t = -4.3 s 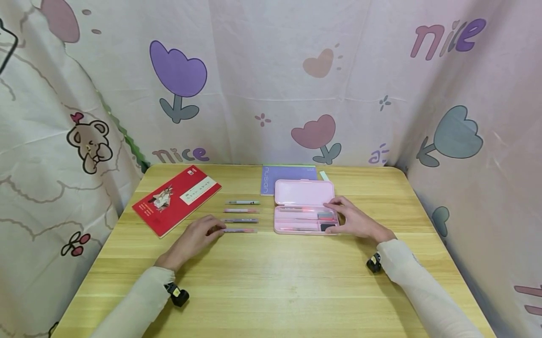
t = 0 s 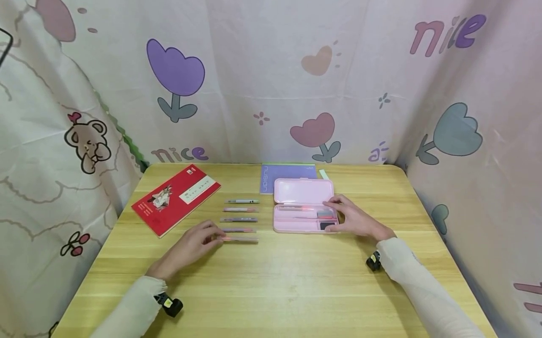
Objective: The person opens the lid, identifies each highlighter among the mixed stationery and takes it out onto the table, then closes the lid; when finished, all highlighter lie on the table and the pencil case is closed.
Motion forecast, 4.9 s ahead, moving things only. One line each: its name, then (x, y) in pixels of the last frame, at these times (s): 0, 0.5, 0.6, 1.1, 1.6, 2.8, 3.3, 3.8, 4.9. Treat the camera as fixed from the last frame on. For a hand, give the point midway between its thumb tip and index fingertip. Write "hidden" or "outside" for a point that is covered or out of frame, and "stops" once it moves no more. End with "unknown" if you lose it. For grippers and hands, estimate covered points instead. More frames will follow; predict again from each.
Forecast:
left hand: (217, 242) (215, 242) (215, 242) (215, 243) (216, 242) (229, 228) (266, 213) (278, 213) (277, 211)

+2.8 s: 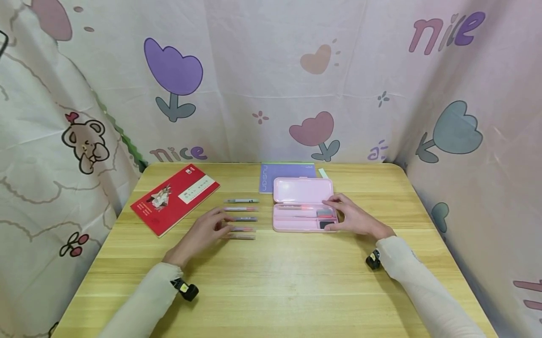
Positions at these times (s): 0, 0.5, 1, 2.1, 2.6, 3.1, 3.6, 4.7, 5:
pale pink highlighter: (296, 207) (296, 207) (296, 207) (295, 208) (263, 216) (242, 239) (237, 248) stops
left hand: (229, 227) (265, 212) (278, 212) (276, 211) (245, 219) (221, 242) (212, 252) (214, 249) (220, 237)

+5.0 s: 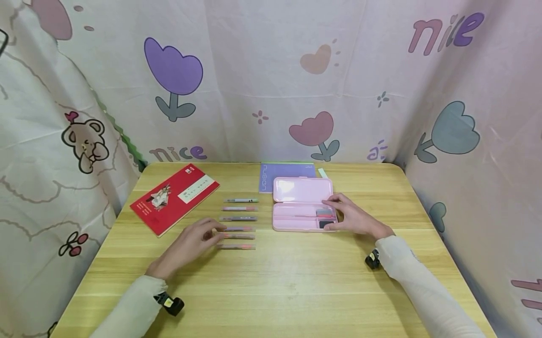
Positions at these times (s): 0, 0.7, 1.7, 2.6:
left hand: (219, 236) (261, 205) (276, 212) (270, 197)
right hand: (319, 216) (319, 216) (326, 195) (328, 193)

